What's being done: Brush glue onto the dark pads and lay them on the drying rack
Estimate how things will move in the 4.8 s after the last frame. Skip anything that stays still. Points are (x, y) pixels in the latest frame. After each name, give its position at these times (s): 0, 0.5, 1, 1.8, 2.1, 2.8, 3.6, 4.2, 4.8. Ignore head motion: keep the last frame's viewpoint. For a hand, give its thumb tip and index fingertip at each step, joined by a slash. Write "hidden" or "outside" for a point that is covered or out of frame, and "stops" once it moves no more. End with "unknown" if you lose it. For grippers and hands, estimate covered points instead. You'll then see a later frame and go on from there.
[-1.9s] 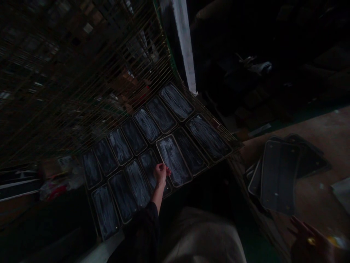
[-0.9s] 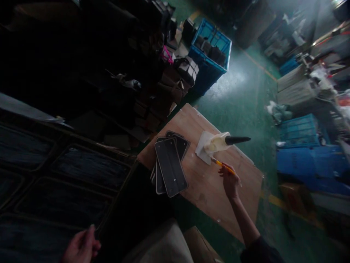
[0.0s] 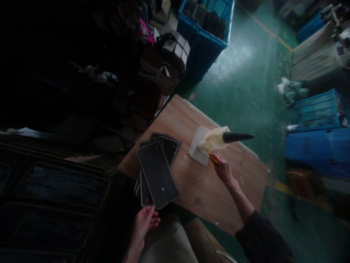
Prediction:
yellow-handled glue brush: (212, 156) (217, 153) (215, 168) (158, 163) (166, 208) (151, 175) (137, 157) (149, 210) (143, 159)
dark rectangular pad: (157, 175) (157, 175) (156, 174) (154, 175) (152, 175) (151, 174) stops
left hand: (156, 205)/(154, 208) (157, 205)/(155, 208) (156, 204)/(153, 209) (150, 205)/(149, 208) stops
right hand: (211, 158)/(209, 154) (218, 154)/(217, 152) (219, 169)/(217, 168) (163, 173)/(160, 170) (169, 212)/(168, 210) (154, 182)/(153, 180) (141, 163)/(139, 160) (154, 211)/(151, 211) (149, 167)/(146, 164)

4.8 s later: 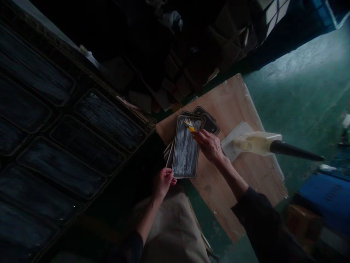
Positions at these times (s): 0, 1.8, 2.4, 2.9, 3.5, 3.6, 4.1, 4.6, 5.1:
yellow-handled glue brush: (192, 129) (209, 151) (199, 134) (187, 172) (185, 143) (183, 159) (190, 129) (195, 140) (193, 161)
dark rectangular pad: (186, 146) (88, 147) (88, 144) stops
dark rectangular pad: hidden (178, 141) (186, 141) (189, 140) stops
left hand: (175, 172)/(172, 172) (102, 176)/(101, 176) (172, 164)/(169, 172) stops
right hand: (195, 140)/(192, 136) (208, 159)/(206, 152) (201, 144)/(197, 140) (193, 173)/(188, 171) (188, 152)/(184, 150) (187, 162)/(182, 160) (193, 137)/(189, 135) (198, 147)/(193, 145) (198, 164)/(195, 160)

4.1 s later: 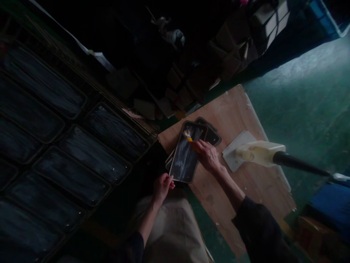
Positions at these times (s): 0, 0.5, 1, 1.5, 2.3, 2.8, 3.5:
yellow-handled glue brush: (191, 141) (195, 153) (193, 173) (193, 183) (215, 147) (217, 135) (203, 151)
dark rectangular pad: (188, 152) (188, 152) (189, 152) (190, 153) (193, 153) (193, 153) (196, 153)
right hand: (194, 149)/(189, 147) (198, 160)/(194, 157) (199, 176)/(195, 172) (197, 191)/(193, 187) (216, 155)/(214, 151) (220, 142)/(217, 137) (205, 161)/(202, 157)

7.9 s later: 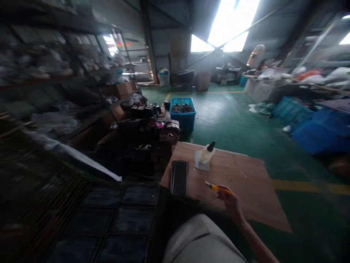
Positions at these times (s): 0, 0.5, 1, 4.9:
yellow-handled glue brush: (217, 188) (265, 211) outside outside
right hand: (220, 190)/(218, 187) (271, 216)/(262, 210) outside outside

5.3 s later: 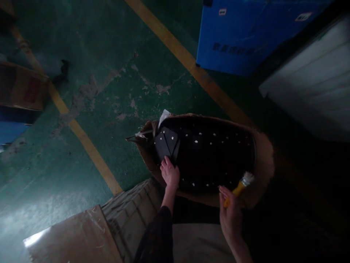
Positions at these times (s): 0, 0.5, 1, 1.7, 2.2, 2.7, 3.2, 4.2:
yellow-handled glue brush: (237, 191) (214, 175) (190, 172) (173, 162) (175, 170) (199, 180) (214, 182) (212, 240)
stack of dark studded pads: (167, 148) (169, 147) (169, 152) (159, 148) (157, 149) (160, 147) (155, 150) outside
left hand: (175, 167)/(166, 156) (177, 165)/(166, 156) (165, 164)/(159, 156) (161, 161)/(152, 154) (162, 160)/(151, 153) (172, 163)/(154, 154) (160, 160)/(154, 159) outside/(163, 238)
right hand: (220, 196)/(221, 190) (195, 177)/(199, 173) (176, 178)/(174, 173) (158, 172)/(158, 170) (160, 179)/(159, 178) (184, 186)/(183, 186) (199, 189)/(198, 189) outside

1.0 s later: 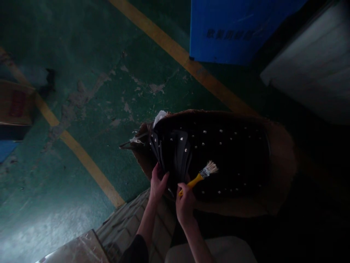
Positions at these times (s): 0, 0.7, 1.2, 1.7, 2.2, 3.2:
yellow-handled glue brush: (197, 179) (176, 169) (179, 178) (209, 187) (228, 190) outside
stack of dark studded pads: (171, 157) (158, 154) (156, 155) (159, 152) (154, 156) outside
left hand: (167, 172)/(159, 162) (162, 169)/(151, 161) (162, 168)/(149, 160) (175, 169)/(154, 161) (160, 167)/(154, 166) outside
right hand: (182, 189)/(178, 183) (159, 184)/(159, 181) (162, 192)/(161, 191) (193, 197)/(191, 197) (211, 199)/(210, 200) outside

